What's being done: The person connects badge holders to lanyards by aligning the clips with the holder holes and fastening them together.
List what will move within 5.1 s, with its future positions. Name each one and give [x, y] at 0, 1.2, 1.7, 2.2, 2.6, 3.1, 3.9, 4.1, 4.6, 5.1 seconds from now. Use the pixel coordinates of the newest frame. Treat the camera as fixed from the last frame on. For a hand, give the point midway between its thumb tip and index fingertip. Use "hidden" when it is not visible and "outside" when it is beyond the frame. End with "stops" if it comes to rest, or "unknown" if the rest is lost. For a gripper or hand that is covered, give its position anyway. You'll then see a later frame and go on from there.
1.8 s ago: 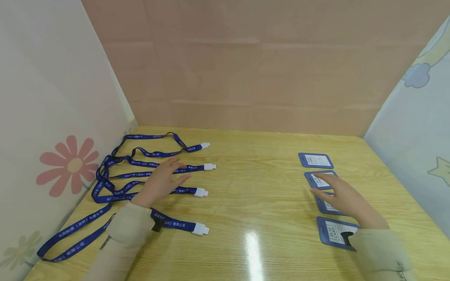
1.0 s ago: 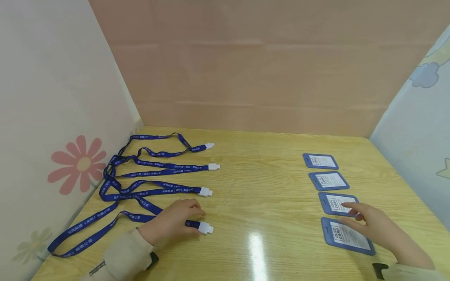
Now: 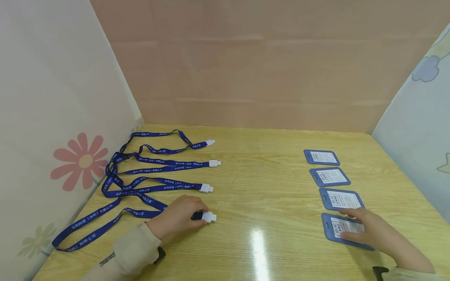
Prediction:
blue lanyard with white clip: [127, 210] [131, 213] [138, 215] [146, 216] [152, 216] [160, 216] [167, 216] [168, 216] [171, 216] [176, 215]
left hand: [210, 221] [216, 215] [226, 214] [235, 214] [243, 217] [252, 218] [258, 220] [260, 221] [263, 221] [269, 221]

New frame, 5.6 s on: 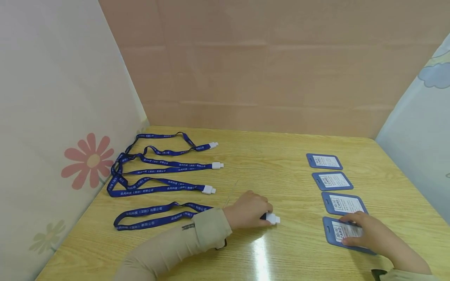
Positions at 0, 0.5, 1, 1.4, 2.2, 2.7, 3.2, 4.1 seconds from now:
blue lanyard with white clip: [183, 215] [189, 215] [192, 215] [194, 214] [197, 215] [200, 214] [205, 214] [212, 214]
left hand: [275, 225] [281, 227] [284, 229] [285, 229] [288, 230] [292, 230] [297, 229] [306, 233]

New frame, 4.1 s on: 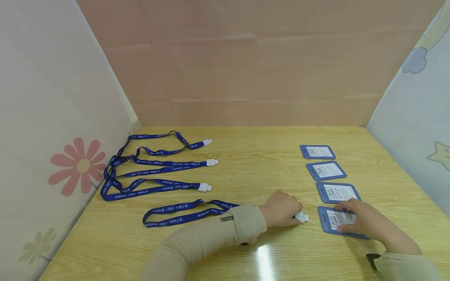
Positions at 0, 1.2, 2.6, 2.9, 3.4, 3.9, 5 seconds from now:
blue lanyard with white clip: [210, 212] [216, 212] [222, 212] [222, 212] [223, 213] stops
left hand: [302, 224] [307, 225] [316, 229] [315, 227] [318, 229] [319, 229] [324, 228]

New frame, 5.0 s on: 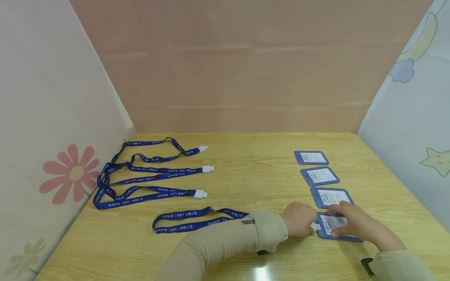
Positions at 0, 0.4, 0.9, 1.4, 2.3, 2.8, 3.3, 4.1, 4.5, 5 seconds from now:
left hand: [319, 233] [317, 230] [316, 228] [314, 229] [218, 180] [188, 184] [201, 198] [205, 197] [206, 192] [208, 190]
right hand: [335, 229] [335, 228] [335, 228] [334, 228] [341, 213] [346, 203] [343, 203] [342, 204] stops

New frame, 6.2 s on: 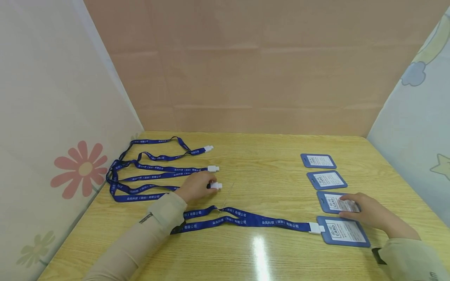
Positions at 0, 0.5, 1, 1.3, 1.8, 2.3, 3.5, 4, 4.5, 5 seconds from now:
blue lanyard with white clip: [150, 197] [153, 197] [157, 196] [159, 196] [161, 196] [163, 196] [168, 197] [172, 198] [175, 197] [177, 197]
left hand: [220, 190] [223, 190] [227, 190] [229, 190] [232, 191] [235, 191] [242, 191] [247, 193] [251, 192] [253, 192]

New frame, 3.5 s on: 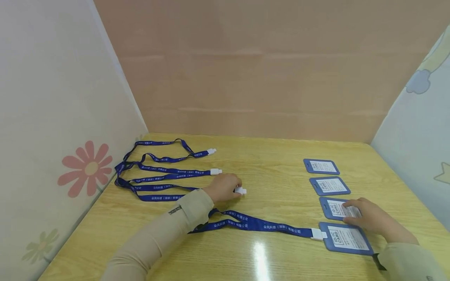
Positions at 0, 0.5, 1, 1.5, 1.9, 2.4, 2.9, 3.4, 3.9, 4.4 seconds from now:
blue lanyard with white clip: [173, 198] [177, 199] [180, 198] [182, 198] [183, 198] [186, 200] [188, 200] [191, 200] [196, 201] [199, 203]
left hand: [245, 195] [249, 196] [253, 196] [255, 196] [256, 196] [259, 197] [262, 199] [266, 199] [271, 200] [274, 201]

